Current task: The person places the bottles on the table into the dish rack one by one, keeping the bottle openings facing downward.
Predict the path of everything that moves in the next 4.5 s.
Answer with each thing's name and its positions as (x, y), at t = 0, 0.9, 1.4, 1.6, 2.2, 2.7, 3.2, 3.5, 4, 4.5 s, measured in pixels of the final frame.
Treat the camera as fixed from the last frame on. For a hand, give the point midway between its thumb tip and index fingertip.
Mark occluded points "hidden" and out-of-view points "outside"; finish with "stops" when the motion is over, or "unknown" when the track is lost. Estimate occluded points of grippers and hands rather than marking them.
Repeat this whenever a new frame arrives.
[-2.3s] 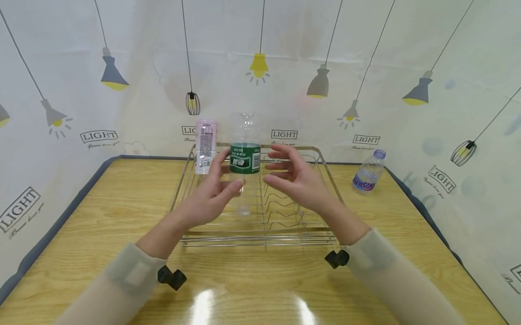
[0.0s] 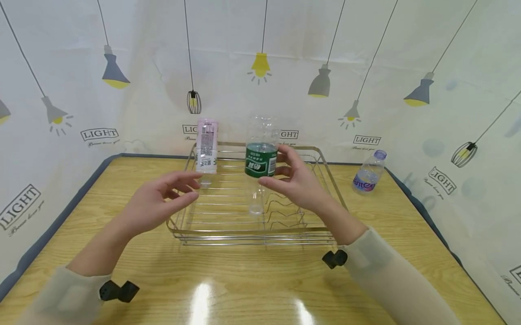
clear plastic bottle with green label: (260, 168) (254, 153) (244, 133) (239, 127) (223, 116) (223, 118) (229, 130) (228, 136) (231, 145) (232, 147)
left hand: (205, 185) (183, 209) stops
right hand: (265, 164) (259, 149) (250, 132) (245, 127) (230, 116) (230, 118) (235, 129) (235, 134) (236, 141) (237, 144)

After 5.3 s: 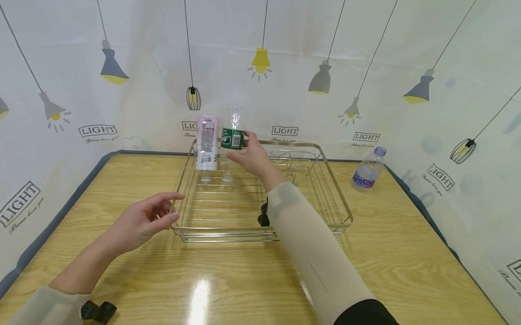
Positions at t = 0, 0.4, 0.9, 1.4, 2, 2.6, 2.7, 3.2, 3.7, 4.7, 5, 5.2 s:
right hand: (237, 143) (237, 146) (236, 148) (237, 146) (242, 138) (242, 119) (244, 113) (286, 107) (346, 134) (385, 160) (381, 166) (381, 166)

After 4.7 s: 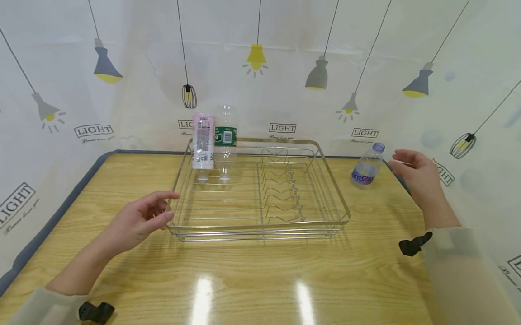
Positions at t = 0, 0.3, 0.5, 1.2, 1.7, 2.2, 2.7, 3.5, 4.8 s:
small plastic bottle with blue and purple label: (368, 165) (368, 165) (368, 165) (367, 165) (367, 165) (368, 155) (365, 140) (331, 141) (274, 171)
left hand: (181, 204) (182, 203) (181, 203) (182, 203) (182, 203) (181, 203) (178, 202) (185, 194) (255, 172)
right hand: (384, 157) (380, 163) (380, 162) (371, 160) (369, 160) (368, 152) (363, 139) (331, 140) (278, 167)

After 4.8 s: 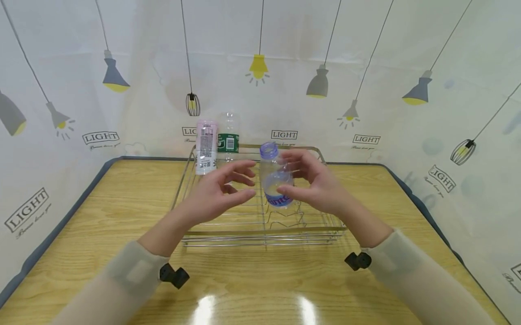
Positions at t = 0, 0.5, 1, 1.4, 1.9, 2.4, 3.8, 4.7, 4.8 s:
small plastic bottle with blue and purple label: (276, 177) (266, 184) (262, 183) (255, 182) (253, 181) (253, 181) (255, 179) (251, 169) (251, 169)
left hand: (257, 178) (263, 176) (258, 178) (246, 178) (239, 178) (238, 182) (251, 182) (247, 171) (248, 172)
right hand: (280, 172) (272, 182) (271, 182) (277, 181) (279, 183) (281, 180) (278, 168) (272, 165) (270, 164)

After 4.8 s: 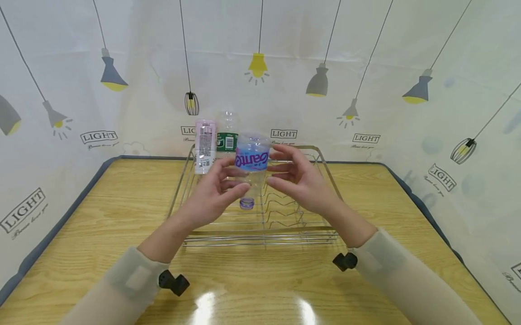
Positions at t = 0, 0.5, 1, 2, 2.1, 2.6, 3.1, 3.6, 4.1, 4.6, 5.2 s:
small plastic bottle with blue and purple label: (251, 169) (255, 171) (256, 173) (268, 169) (269, 169) (269, 164) (269, 162) (266, 142) (261, 124) (248, 114) (233, 109)
left hand: (247, 172) (250, 174) (252, 176) (210, 185) (202, 185) (185, 197) (183, 204) stops
right hand: (270, 163) (265, 162) (263, 165) (274, 163) (274, 163) (274, 160) (275, 157) (272, 139) (266, 120) (254, 112) (240, 108)

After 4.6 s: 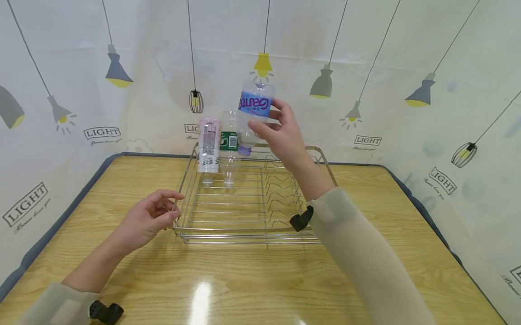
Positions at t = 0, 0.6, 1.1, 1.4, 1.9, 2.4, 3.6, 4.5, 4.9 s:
small plastic bottle with blue and purple label: (253, 114) (238, 109) (241, 117) (248, 129) (251, 135) (252, 144) (253, 152) stops
right hand: (259, 112) (245, 107) (248, 116) (253, 126) (256, 127) (257, 134) (257, 142) stops

